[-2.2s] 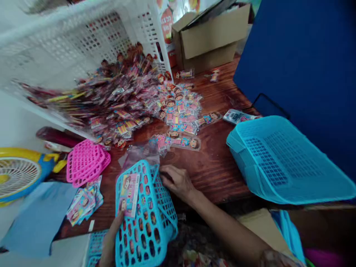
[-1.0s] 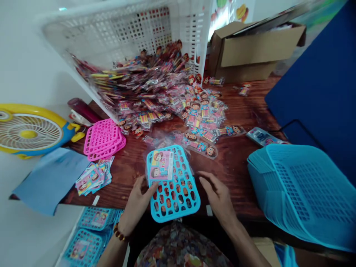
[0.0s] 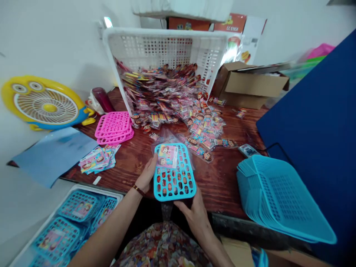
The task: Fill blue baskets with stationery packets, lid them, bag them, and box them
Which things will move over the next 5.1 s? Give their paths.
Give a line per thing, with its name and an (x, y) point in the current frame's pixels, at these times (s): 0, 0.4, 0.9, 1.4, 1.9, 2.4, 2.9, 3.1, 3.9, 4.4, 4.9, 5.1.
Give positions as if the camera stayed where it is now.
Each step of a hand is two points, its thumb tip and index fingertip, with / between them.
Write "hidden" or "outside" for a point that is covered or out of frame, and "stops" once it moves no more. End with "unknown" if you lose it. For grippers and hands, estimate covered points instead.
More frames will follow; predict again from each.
filled blue basket with lid: (174, 172) (180, 172) (179, 176) (179, 176) (179, 176) (179, 178) (180, 167) (180, 170) (179, 173) (178, 175) (179, 171) (181, 169)
clear plastic bag: (170, 148) (175, 149) (174, 150) (175, 154) (178, 155) (177, 154) (178, 150) (177, 150) (177, 158) (177, 171) (178, 172) (180, 170)
pink cartoon label card: (167, 156) (173, 158) (175, 162) (181, 164) (181, 164) (179, 165) (178, 159) (178, 163) (176, 167) (174, 176) stops
left hand: (160, 155)/(167, 158) (174, 169)/(172, 162) (159, 178)/(154, 172) (157, 183)/(162, 178) (155, 184)/(156, 185) (163, 205)/(154, 176) (165, 190)/(157, 174) (162, 194)/(155, 181) (170, 197)/(152, 176) (167, 197)/(156, 184) (169, 194)/(158, 180) (171, 195)/(158, 181)
right hand: (179, 198)/(191, 181) (185, 193)/(196, 181) (193, 198)/(196, 183) (201, 174)/(196, 174) (201, 191)/(197, 193) (189, 213)/(199, 180) (191, 190)/(195, 176) (192, 193)/(195, 182) (191, 197)/(205, 178) (196, 205)/(195, 193) (194, 195)/(197, 182) (198, 201)/(200, 187)

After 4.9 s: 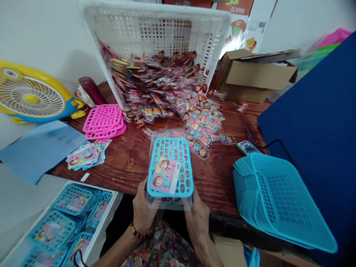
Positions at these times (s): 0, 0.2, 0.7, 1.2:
left hand: (159, 192)/(148, 178) (162, 194)/(148, 178) (153, 204)/(161, 198) (154, 205)/(162, 200)
right hand: (185, 194)/(189, 180) (190, 200)/(193, 186) (167, 223)/(163, 199) (170, 206)/(171, 180)

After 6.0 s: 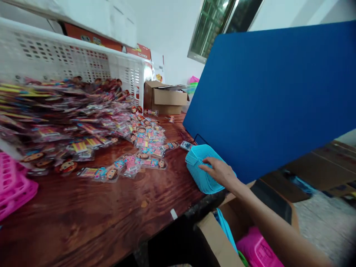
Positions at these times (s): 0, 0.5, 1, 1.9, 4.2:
empty blue basket: (206, 163) (217, 164) (215, 163) (219, 163) (28, 227)
right hand: (200, 166)/(200, 163) (205, 168)/(203, 170) (219, 170)/(214, 169) (223, 186)/(221, 187) (135, 149)/(136, 142)

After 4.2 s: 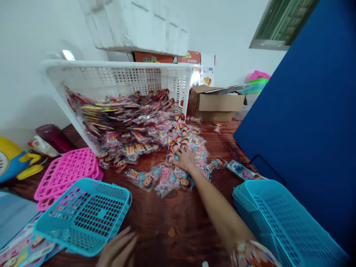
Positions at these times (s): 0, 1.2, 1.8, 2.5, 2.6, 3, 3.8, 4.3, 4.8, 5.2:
bunch of cartoon stationery packets: hidden (172, 217) (163, 240) (157, 260) (160, 257) (149, 238) (155, 223) (153, 229) (152, 235) (157, 231)
left hand: (138, 247)/(145, 229) (162, 213)/(158, 203) (148, 244)/(149, 225) (149, 262)/(152, 246) (149, 262)/(150, 251) (146, 256)/(142, 250) (161, 230)/(153, 225) (153, 237)/(150, 219) (158, 238)/(155, 227) (162, 236)/(156, 222)
right hand: (172, 160)/(174, 152) (185, 181)/(187, 177) (169, 214)/(170, 208) (159, 244)/(162, 229) (168, 220)/(167, 212) (168, 216)/(167, 210) (163, 230)/(164, 224) (186, 186)/(191, 180) (178, 203)/(179, 203) (171, 214)/(172, 214)

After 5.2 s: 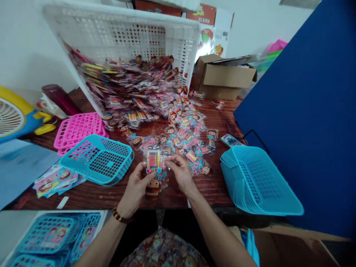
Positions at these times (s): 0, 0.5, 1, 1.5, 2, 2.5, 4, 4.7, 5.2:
bunch of cartoon stationery packets: (155, 171) (149, 176) (150, 178) (145, 177) (149, 172) (159, 164) (161, 182) (158, 186) (159, 186)
small bunch of cartoon stationery packets: (192, 159) (189, 163) (189, 168) (180, 184) (185, 174) (180, 171) hidden hidden hidden
cartoon boy stationery packets: hidden hidden hidden hidden hidden hidden (178, 153) (171, 157) hidden
left hand: (158, 172)/(154, 166) (150, 181)/(147, 166) (150, 185)/(150, 175) (145, 182)/(145, 173) (149, 179)/(148, 172) (157, 174)/(154, 167) (148, 186)/(160, 180) (147, 191)/(160, 182) (148, 192)/(160, 184)
right hand: (166, 161)/(167, 163) (196, 161)/(198, 157) (194, 163)/(198, 162) (187, 187)/(182, 175) (183, 174)/(184, 167) (178, 172)/(177, 168) (181, 158)/(186, 157) (177, 164)/(176, 160) (151, 145)/(147, 140)

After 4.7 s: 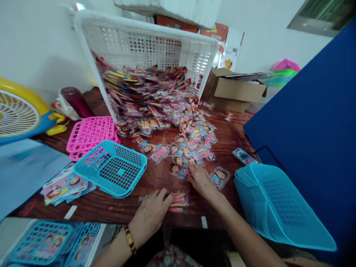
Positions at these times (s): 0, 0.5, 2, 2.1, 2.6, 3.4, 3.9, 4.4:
bunch of cartoon stationery packets: (172, 201) (173, 201) (169, 181) (171, 180) (168, 194) (153, 195) stops
cartoon boy stationery packets: (184, 169) hidden (203, 169) (205, 173) (204, 171) (180, 179) (172, 177) (175, 178)
left hand: (161, 206)/(174, 197) (161, 207)/(174, 199) (165, 185)/(166, 177) (167, 186)/(167, 179) (173, 195)/(169, 186) (157, 202)/(151, 189) (154, 206)/(152, 195) (150, 206)/(151, 194)
right hand: (191, 178)/(189, 172) (165, 155)/(162, 150) (201, 175)/(203, 172) (203, 180)/(203, 176) (204, 178)/(197, 173) (179, 182)/(187, 182) (175, 186)/(180, 177) (178, 186)/(181, 182)

